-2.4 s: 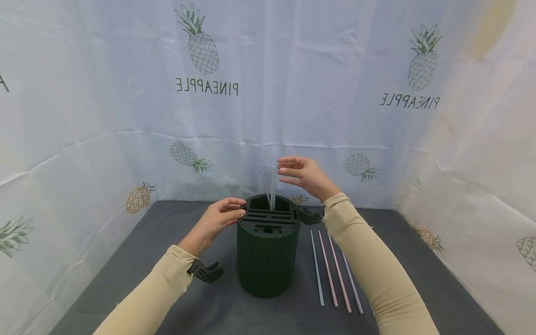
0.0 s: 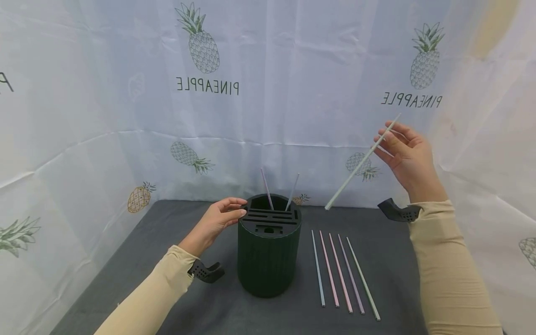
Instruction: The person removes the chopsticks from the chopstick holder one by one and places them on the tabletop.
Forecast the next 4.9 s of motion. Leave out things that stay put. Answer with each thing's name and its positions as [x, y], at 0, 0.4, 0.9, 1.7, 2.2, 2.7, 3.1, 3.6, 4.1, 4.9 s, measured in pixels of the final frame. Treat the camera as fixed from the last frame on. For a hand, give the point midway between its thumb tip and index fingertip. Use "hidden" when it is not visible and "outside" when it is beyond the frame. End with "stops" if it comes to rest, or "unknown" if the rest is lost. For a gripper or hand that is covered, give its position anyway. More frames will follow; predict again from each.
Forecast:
pale green chopstick: [363, 162] [373, 215] [377, 258] [373, 277] stops
right hand: [386, 129] [386, 181] [375, 225] [364, 248] [361, 250] [363, 236] [361, 193] [322, 170] [295, 183] [295, 184]

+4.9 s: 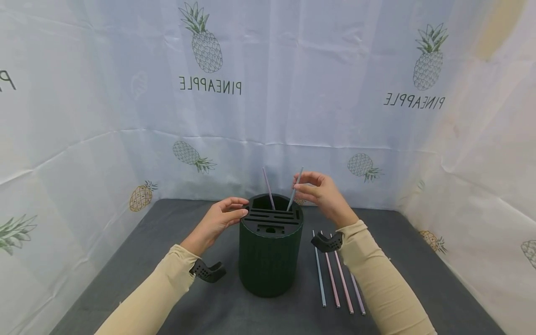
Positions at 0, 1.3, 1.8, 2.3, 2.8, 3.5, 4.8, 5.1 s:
light blue chopstick: [295, 190] [383, 205] [392, 260] [389, 278] [386, 283] [385, 284] [382, 275] [382, 275]
right hand: [296, 184] [389, 169] [386, 227] [378, 248] [374, 254] [372, 255] [333, 159] [296, 152]

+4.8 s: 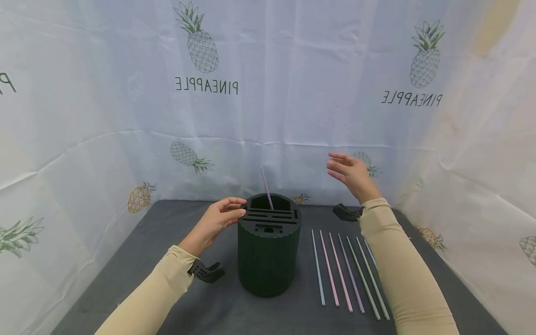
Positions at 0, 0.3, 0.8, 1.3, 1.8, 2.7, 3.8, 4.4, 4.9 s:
lavender chopstick: [267, 188] [267, 188] [267, 188] [267, 189] [273, 180] [369, 185] [395, 275] [393, 279] [393, 281]
right hand: [331, 158] [293, 152] [263, 175] [263, 186] [272, 164] [379, 146] [385, 247] [381, 256] [381, 255]

